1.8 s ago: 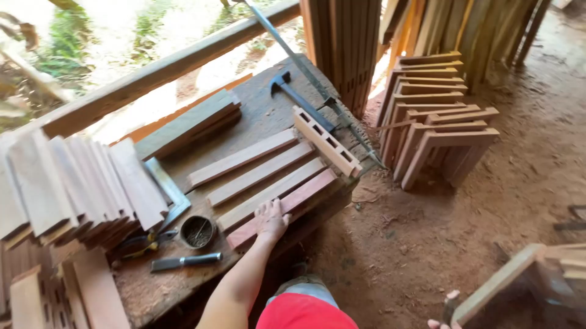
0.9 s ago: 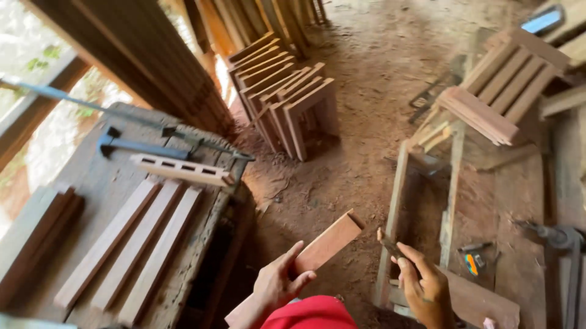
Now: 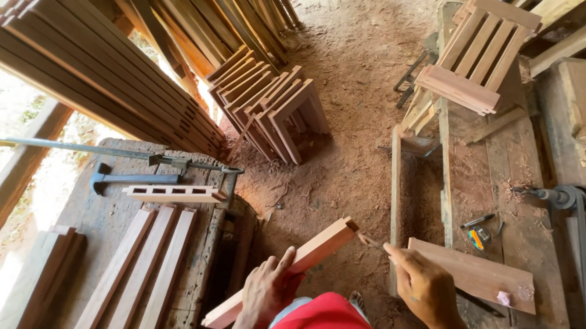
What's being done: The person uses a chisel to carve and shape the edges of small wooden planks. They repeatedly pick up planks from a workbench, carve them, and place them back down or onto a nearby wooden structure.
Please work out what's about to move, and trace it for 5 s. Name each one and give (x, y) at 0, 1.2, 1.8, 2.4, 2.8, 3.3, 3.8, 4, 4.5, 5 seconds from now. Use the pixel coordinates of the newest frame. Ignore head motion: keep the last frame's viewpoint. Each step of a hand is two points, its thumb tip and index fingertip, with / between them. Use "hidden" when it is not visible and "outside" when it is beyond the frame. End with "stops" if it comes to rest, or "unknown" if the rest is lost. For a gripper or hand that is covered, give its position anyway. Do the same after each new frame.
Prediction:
reddish wooden slat: (286, 271) (287, 278) (290, 280) (293, 275) (292, 270) (310, 269) (309, 278) (310, 282) (304, 276) (307, 281)
flat dark metal chisel blade: (423, 274) (416, 273) (415, 276) (439, 271) (445, 272) (398, 250) (395, 263) (408, 264) (416, 271) (412, 265)
left hand: (302, 276)/(291, 249) (302, 287)/(293, 258) (307, 289)/(295, 259) (307, 282)/(296, 256) (304, 276)/(292, 252) (302, 281)/(311, 270) (287, 282)/(312, 290) (287, 285)/(313, 292) (295, 280)/(313, 274) (296, 286)/(311, 289)
right hand: (400, 261)/(392, 244) (393, 261)/(389, 246) (385, 262)/(379, 247) (403, 265)/(394, 245) (407, 265)/(394, 243) (395, 257)/(391, 234) (385, 263)/(378, 244) (387, 258)/(382, 238) (400, 257)/(388, 247) (386, 257)/(379, 244)

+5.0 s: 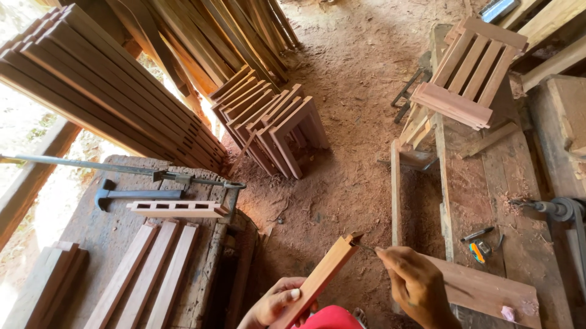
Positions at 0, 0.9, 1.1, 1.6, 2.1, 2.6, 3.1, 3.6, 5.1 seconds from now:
reddish wooden slat: (309, 290) (311, 284) (291, 267) (299, 209) (328, 225) (329, 228) (330, 227) (326, 227) (326, 231)
flat dark metal chisel blade: (412, 271) (431, 282) (433, 282) (399, 271) (406, 288) (403, 287) (388, 282) (402, 280) (428, 287)
left hand: (298, 294)/(313, 298) (303, 294)/(316, 281) (290, 266)/(301, 252) (286, 193)/(304, 195) (315, 202)/(333, 209) (316, 204)/(336, 210) (317, 207)/(335, 212) (312, 208)/(330, 211) (312, 211)/(330, 216)
right hand: (387, 264)/(379, 251) (398, 267)/(386, 262) (401, 272)/(393, 262) (396, 279)/(390, 263) (392, 292)/(388, 276) (381, 285)/(376, 273) (377, 288)/(368, 272) (387, 277)/(380, 263) (403, 279)/(401, 266)

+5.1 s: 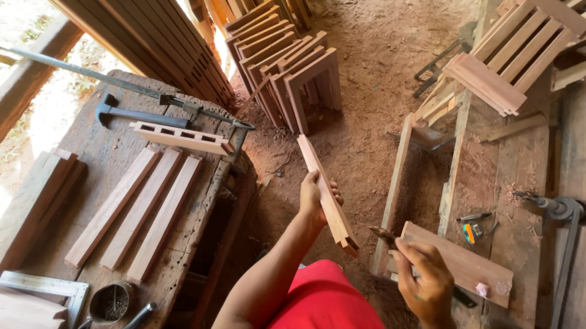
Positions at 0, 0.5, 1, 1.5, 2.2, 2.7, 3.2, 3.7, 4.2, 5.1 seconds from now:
reddish wooden slat: (326, 195) (325, 196) (320, 189) (325, 194) (326, 198) (324, 195) (297, 171) (307, 178) (320, 188) (350, 181)
flat dark metal chisel blade: (421, 266) (404, 268) (404, 279) (394, 280) (406, 272) (410, 270) (419, 306) (458, 295) (451, 290) (436, 267)
left hand: (315, 171)/(333, 180) (316, 173)/(333, 181) (309, 166)/(328, 176) (312, 170)/(331, 179) (318, 173)/(335, 181) (317, 170)/(334, 181) (291, 151)/(301, 152) (303, 159)/(315, 159) (317, 166)/(330, 164) (346, 158)/(351, 161)
right hand: (397, 254)/(398, 242) (374, 259)/(375, 247) (375, 271)/(378, 256) (379, 278)/(380, 265) (378, 264)/(380, 251) (382, 248)/(385, 243) (435, 288)/(437, 281) (455, 287)/(459, 279) (449, 286)/(451, 278) (434, 275)/(438, 255)

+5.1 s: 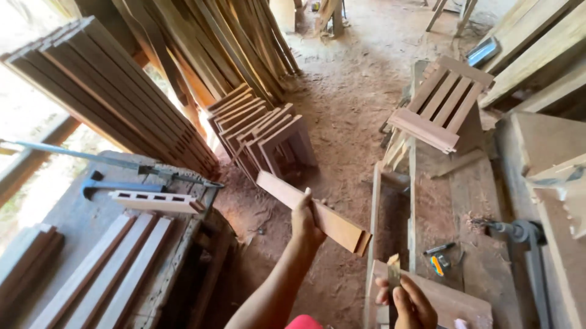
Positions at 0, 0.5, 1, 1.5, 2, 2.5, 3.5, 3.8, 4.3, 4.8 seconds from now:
reddish wooden slat: (314, 212) (301, 202) (311, 213) (312, 217) (312, 221) (309, 223) (306, 225) (311, 225) (313, 224) (306, 222)
flat dark metal chisel blade: (397, 288) (386, 286) (380, 286) (387, 280) (388, 278) (372, 282) (389, 291) (404, 274) (378, 287) (386, 286)
left hand: (306, 192)/(314, 195) (295, 187)/(308, 185) (298, 197)/(318, 195) (300, 201)/(312, 201) (301, 205)/(310, 206) (298, 208)/(306, 208) (292, 208)/(303, 207) (299, 209)/(309, 209) (302, 208)/(311, 208) (296, 208)/(307, 205)
right hand: (397, 296)/(398, 276) (377, 293)/(378, 270) (358, 286)/(360, 271) (366, 278)/(367, 264) (360, 272)/(356, 263) (349, 279)/(342, 266) (352, 289)/(351, 275) (369, 277)/(367, 265) (353, 286)/(346, 273) (355, 281)/(354, 269)

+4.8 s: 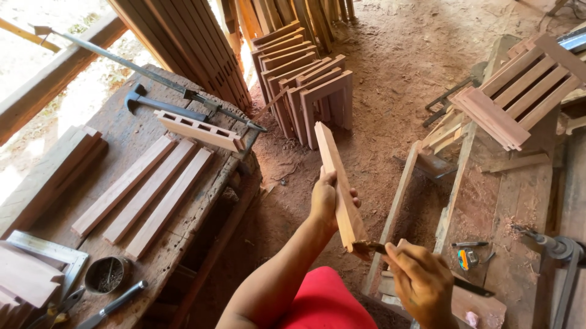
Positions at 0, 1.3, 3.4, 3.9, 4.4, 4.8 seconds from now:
reddish wooden slat: (341, 189) (318, 169) (170, 231) (164, 216) (299, 178) (299, 178)
pale wooden slat: (169, 203) (169, 203) (169, 203) (169, 203) (168, 219) (311, 201)
flat dark metal chisel blade: (423, 269) (457, 290) hidden hidden (421, 313) outside
left hand: (334, 173)/(343, 173) (310, 156)/(307, 141) (212, 245)/(203, 227) (201, 217)/(189, 209) (190, 226)/(186, 214) (281, 225)/(270, 221)
right hand: (388, 257)/(392, 246) (420, 279)/(419, 263) unknown

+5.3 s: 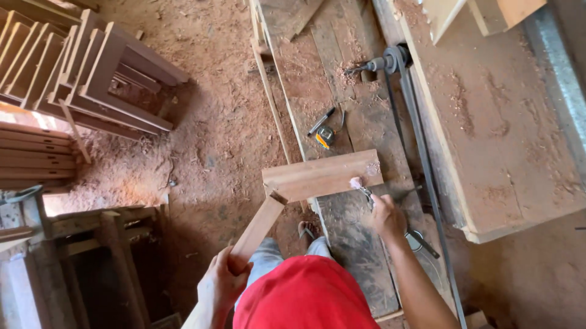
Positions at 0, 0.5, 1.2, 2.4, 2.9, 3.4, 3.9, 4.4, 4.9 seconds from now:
pale wooden slat: (252, 238) (243, 248) (243, 237) (190, 287) (193, 293) (170, 300) (178, 304) (181, 297) (176, 287)
flat dark metal chisel blade: (394, 218) (384, 218) (352, 211) (340, 231) (338, 228) (328, 235) (326, 228) (331, 226) (314, 217)
left hand: (249, 268)/(233, 249) (241, 280)/(227, 264) (248, 265)/(226, 247) (230, 272)/(204, 255) (233, 275)/(208, 259) (219, 271)/(200, 257) (227, 278)/(204, 262) (227, 275)/(203, 261) (225, 270)/(189, 261)
right hand: (377, 208)/(375, 196) (365, 203)/(362, 194) (350, 208)/(346, 203) (306, 224)/(293, 208) (305, 218)/(295, 204) (305, 229)/(293, 217) (295, 222)/(285, 209) (302, 218)/(288, 205) (313, 221)/(298, 211)

